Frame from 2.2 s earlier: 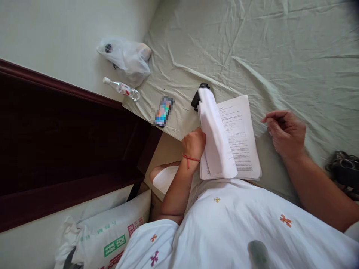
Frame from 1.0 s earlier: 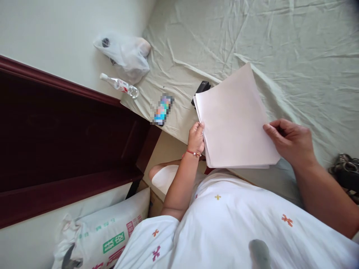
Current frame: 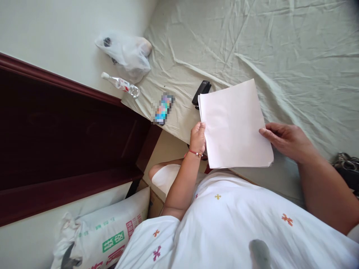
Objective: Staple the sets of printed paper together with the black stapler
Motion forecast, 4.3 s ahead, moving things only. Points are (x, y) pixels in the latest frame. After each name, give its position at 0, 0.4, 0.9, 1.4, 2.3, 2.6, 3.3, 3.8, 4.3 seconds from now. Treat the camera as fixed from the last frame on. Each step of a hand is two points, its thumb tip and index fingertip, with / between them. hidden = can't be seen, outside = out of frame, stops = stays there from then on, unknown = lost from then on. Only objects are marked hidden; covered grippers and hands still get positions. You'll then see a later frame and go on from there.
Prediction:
stack of printed white paper: (234, 127) (234, 127) (234, 128) (241, 104) (226, 111) (234, 125) (242, 139) (236, 138) (238, 138)
left hand: (207, 121)/(207, 125) (208, 121)/(208, 125) (208, 121)/(208, 125) (201, 119)/(200, 118) (203, 119)/(203, 114) (207, 120)/(211, 117) (216, 122)/(222, 120) (211, 119)/(220, 119) (216, 122)/(226, 123)
right hand: (258, 132)/(260, 137) (256, 132)/(261, 138) (255, 133)/(261, 138) (254, 129)/(260, 109) (245, 106)/(247, 107) (246, 133)/(248, 138) (210, 105)/(206, 103) (207, 107)/(207, 113) (203, 108)/(209, 113)

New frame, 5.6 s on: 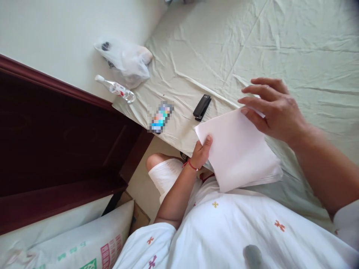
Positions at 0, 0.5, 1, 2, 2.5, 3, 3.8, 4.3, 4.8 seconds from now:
stack of printed white paper: (238, 149) (228, 138) (228, 135) (244, 153) (236, 149) (238, 150) (244, 153) (245, 153) (251, 153)
black stapler: (202, 107) (202, 107) (202, 107) (202, 107) (202, 107) (202, 107) (211, 106) (210, 106) (212, 103)
left hand: (209, 135)/(214, 132) (192, 128)/(194, 122) (195, 124)/(199, 123) (210, 126)/(207, 130) (199, 124)/(196, 127) unknown
right hand: (242, 110)/(237, 106) (245, 137)/(239, 126) (255, 157)/(254, 146) (250, 141)/(252, 145) (241, 134)/(243, 140) (244, 135)/(244, 141) (248, 135)/(251, 143) (251, 134)/(252, 141) (256, 134)/(255, 141)

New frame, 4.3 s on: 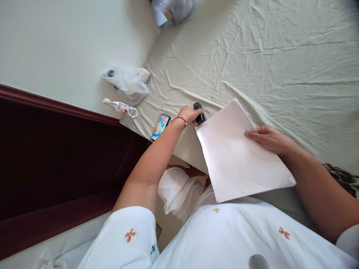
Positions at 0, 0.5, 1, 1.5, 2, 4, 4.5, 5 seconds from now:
stack of printed white paper: (239, 155) (243, 155) (238, 151) (240, 153) (242, 155) (238, 152) (241, 151) (245, 150)
left hand: (202, 111)/(197, 120) (195, 113)/(191, 124) (199, 130)/(192, 134) (203, 128)/(198, 116) (204, 127)/(202, 127) (193, 130)/(203, 117) (200, 121)/(205, 116) (199, 128)/(196, 122)
right hand: (242, 136)/(244, 143) (246, 135)/(247, 142) (245, 138)/(248, 145) (245, 136)/(248, 143) (246, 131)/(242, 135) (241, 126)/(243, 132) unknown

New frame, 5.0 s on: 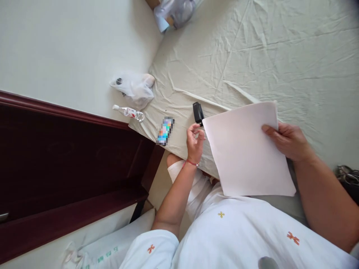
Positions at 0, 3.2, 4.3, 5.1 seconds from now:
stack of printed white paper: (248, 151) (240, 137) stops
right hand: (261, 128)/(261, 134) (258, 127)/(258, 130) (259, 127)/(259, 129) (257, 133)/(255, 131)

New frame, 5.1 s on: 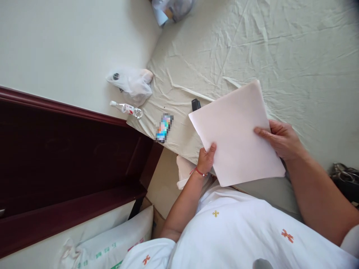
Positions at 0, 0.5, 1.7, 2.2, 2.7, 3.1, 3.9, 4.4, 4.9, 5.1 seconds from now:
stack of printed white paper: (238, 134) (238, 139) (240, 152) (237, 148) (236, 145) stops
left hand: (215, 144)/(218, 141) (202, 132)/(206, 131) (202, 128)/(198, 129) (199, 125)/(194, 124) (201, 127)/(193, 125) (199, 125)/(195, 127) (197, 121)/(192, 123) (190, 122)/(193, 111) (192, 122)/(199, 115) (192, 125)/(200, 116)
right hand: (255, 131)/(252, 129) (253, 133)/(252, 139) (249, 131)/(253, 139) (249, 131)/(260, 140) (250, 128)/(254, 137) (249, 130)/(253, 139) (249, 130)/(248, 137) stops

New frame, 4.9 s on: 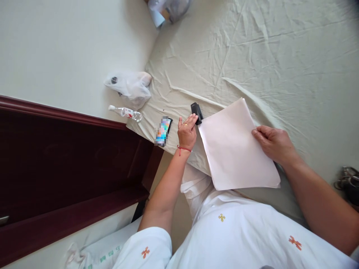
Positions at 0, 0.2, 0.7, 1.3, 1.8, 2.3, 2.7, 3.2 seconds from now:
stack of printed white paper: (237, 147) (237, 147) (243, 138) (244, 125) (242, 118) (247, 89) (243, 92) (240, 133)
left hand: (192, 124)/(199, 117) (192, 128)/(200, 118) (191, 130)/(189, 120) (207, 138)/(217, 134) (214, 138)/(219, 139) (214, 139)/(216, 130) (218, 141)/(219, 136) (220, 150)/(224, 148)
right hand: (253, 133)/(253, 139) (253, 133)/(253, 139) (263, 127)/(260, 131) (272, 122)/(269, 126) (267, 124)/(264, 121) (278, 129)/(284, 123) (252, 140)/(254, 134) (260, 135)/(259, 136)

